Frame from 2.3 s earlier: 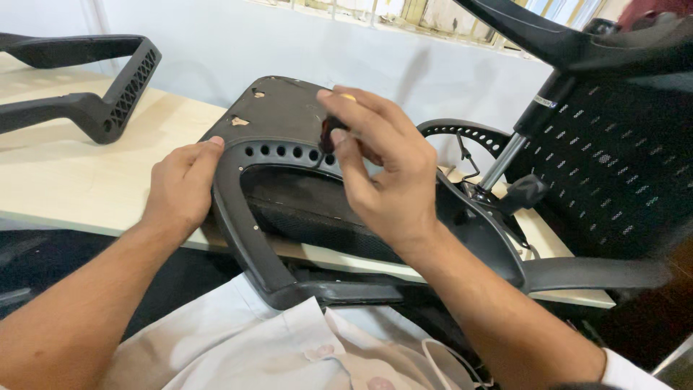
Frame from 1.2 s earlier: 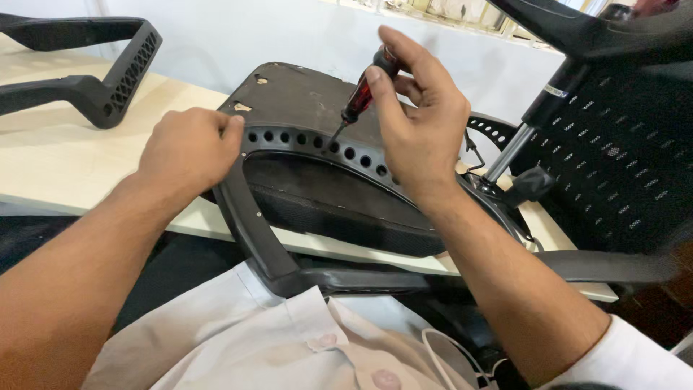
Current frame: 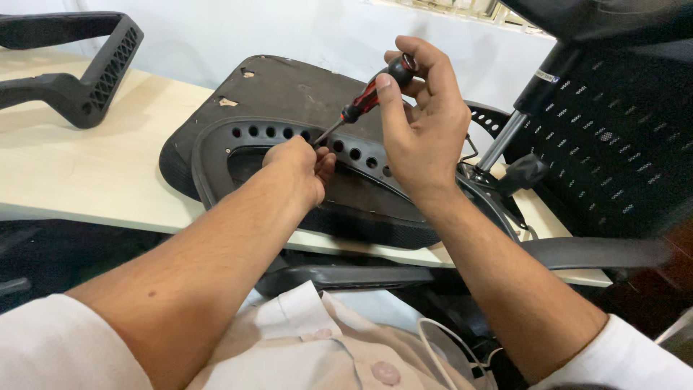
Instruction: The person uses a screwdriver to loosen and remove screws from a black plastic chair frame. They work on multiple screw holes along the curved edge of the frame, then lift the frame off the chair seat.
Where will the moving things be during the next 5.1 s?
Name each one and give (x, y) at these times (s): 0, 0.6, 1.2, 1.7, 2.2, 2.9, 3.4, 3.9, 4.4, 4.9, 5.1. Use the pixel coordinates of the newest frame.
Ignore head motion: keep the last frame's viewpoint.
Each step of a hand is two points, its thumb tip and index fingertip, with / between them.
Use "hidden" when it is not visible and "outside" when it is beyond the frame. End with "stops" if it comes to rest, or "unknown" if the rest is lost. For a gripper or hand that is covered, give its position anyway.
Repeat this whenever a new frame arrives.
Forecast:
red and black screwdriver: (366, 100) (362, 136) (372, 115) (364, 109) (365, 109) (361, 105) (362, 104) (360, 94) (357, 109) (356, 110) (363, 105)
left hand: (296, 137)/(314, 146) (300, 143)/(313, 149) (299, 140)/(313, 150) (300, 137)/(317, 148) (298, 137)/(314, 149) (297, 137)/(315, 150) (300, 144)/(313, 150) (303, 143)/(315, 150) (305, 150)/(316, 150) stops
right hand: (382, 79)/(400, 41) (362, 80)/(380, 66) (370, 95)/(380, 71) (371, 83)/(402, 64) (373, 83)/(404, 61) (366, 91)/(389, 64) (364, 83)/(367, 35) (383, 85)/(385, 45) (371, 87)/(387, 61) (371, 92)/(386, 54) (382, 89)/(404, 42)

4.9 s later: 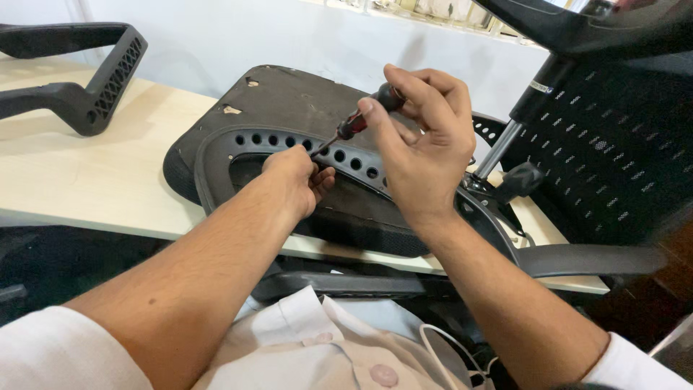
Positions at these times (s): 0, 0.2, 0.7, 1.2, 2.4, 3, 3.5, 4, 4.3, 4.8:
red and black screwdriver: (356, 121) (362, 116) (361, 117) (368, 123) (371, 129) (373, 126) (373, 127) (377, 129) (378, 131) (380, 134)
right hand: (370, 105)/(385, 68) (381, 102)/(402, 57) (381, 113)/(397, 68) (388, 118)/(396, 68) (390, 108)/(412, 68) (397, 112)/(416, 71) (397, 112)/(420, 72) (402, 125)/(422, 83) (397, 112)/(428, 74) (405, 124)/(423, 84)

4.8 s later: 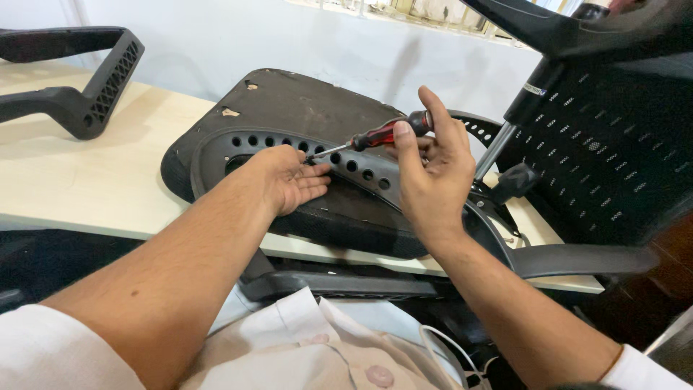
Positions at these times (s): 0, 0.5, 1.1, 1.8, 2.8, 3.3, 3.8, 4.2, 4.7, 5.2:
red and black screwdriver: (377, 136) (380, 142) (382, 144) (362, 170) (362, 168) (365, 170) (360, 167) (366, 161) (367, 164) (366, 167)
right hand: (401, 126)/(419, 88) (409, 140)/(420, 111) (413, 131)/(417, 118) (374, 156)/(378, 166) (369, 157)/(378, 163) (372, 151)/(376, 151) (368, 154)/(375, 153) (362, 161)/(370, 146) (360, 171)/(368, 150) (359, 176)/(370, 149)

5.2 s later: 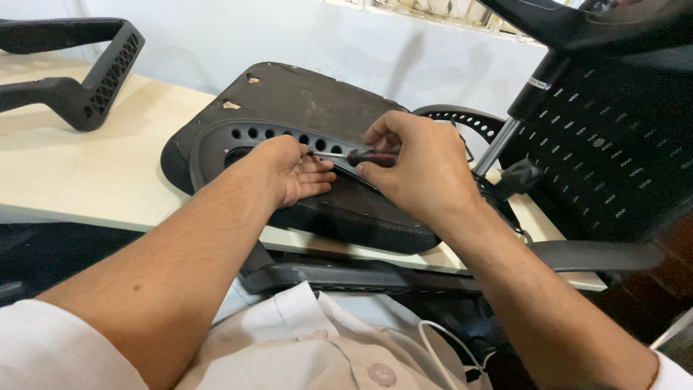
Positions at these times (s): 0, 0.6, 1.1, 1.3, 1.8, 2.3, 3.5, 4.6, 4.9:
red and black screwdriver: (368, 158) (378, 136) (356, 157) (355, 156) (364, 139) (369, 132) hidden (327, 157) (326, 159)
black plastic armrest frame with round holes: (342, 151) (342, 154) (342, 150) (341, 149) (321, 138) (321, 138) (347, 153) (332, 144) (334, 146)
left hand: (300, 147)/(321, 160) (307, 150)/(320, 159) (306, 150)/(318, 156) (307, 146)/(317, 157) (351, 173)/(355, 185) (348, 142)/(354, 159) (360, 167)/(352, 192) (210, 156)/(186, 171) (207, 150)/(211, 179)
right hand: (361, 168)/(372, 140) (385, 141)/(397, 136) (354, 169)/(367, 161) (354, 170)/(366, 162) (352, 156)/(355, 168) (353, 153)/(351, 154) (468, 198)/(477, 191) (323, 179)/(324, 172) (321, 181)/(323, 168)

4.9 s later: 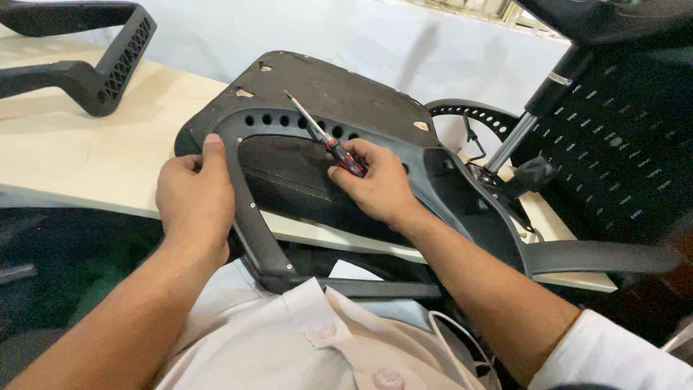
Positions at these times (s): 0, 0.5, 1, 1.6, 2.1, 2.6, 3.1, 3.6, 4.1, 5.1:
red and black screwdriver: (337, 148) (336, 150) (362, 89) (344, 131) (340, 128) (332, 125) (330, 115) (328, 103) (325, 88) (336, 82)
black plastic armrest frame with round holes: (346, 133) (371, 120) (353, 118) (342, 114) (338, 112) (324, 109) (286, 111) (284, 105) (326, 115) (332, 115)
left hand: (215, 136)/(219, 166) (261, 85)/(274, 123) (270, 80)/(277, 105) (272, 84)/(280, 111) (269, 86)/(279, 111) (270, 89)/(280, 111) (275, 97)/(281, 119) (273, 93)/(283, 115) stops
right hand: (331, 171)/(333, 158) (339, 175)/(354, 143) (362, 111)/(371, 86) (355, 141)/(356, 134) (354, 136)/(356, 123) (349, 130)/(352, 118) (316, 106)/(349, 104) (315, 111)/(328, 104) (320, 41)/(357, 46) (345, 84)/(375, 36)

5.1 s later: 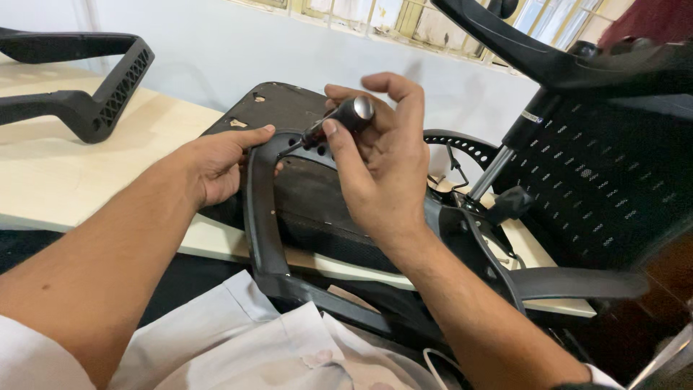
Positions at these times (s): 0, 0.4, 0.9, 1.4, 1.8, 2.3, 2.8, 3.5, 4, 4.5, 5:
red and black screwdriver: (325, 127) (328, 128) (320, 135) (331, 131) (335, 132) (330, 142) (320, 135) (317, 119) (329, 126) (328, 135) (327, 136)
black plastic armrest frame with round holes: (322, 153) (335, 156) (320, 154) (339, 161) (341, 163) (337, 162) (328, 157) (330, 159) (337, 162) stops
left hand: (270, 127)/(276, 151) (269, 127)/(278, 149) (271, 127)/(278, 147) (269, 130)/(277, 152) (274, 135)/(280, 155) (276, 142)/(281, 155) (275, 138)/(280, 151) stops
right hand: (332, 128)/(359, 89) (348, 118)/(363, 79) (323, 134)/(338, 100) (356, 129)/(363, 91) (359, 130)/(366, 96) (347, 138)/(360, 109) (336, 142)/(342, 101) (334, 110)/(332, 67) (351, 119)/(368, 75) (346, 134)/(356, 91) (349, 131)/(357, 95)

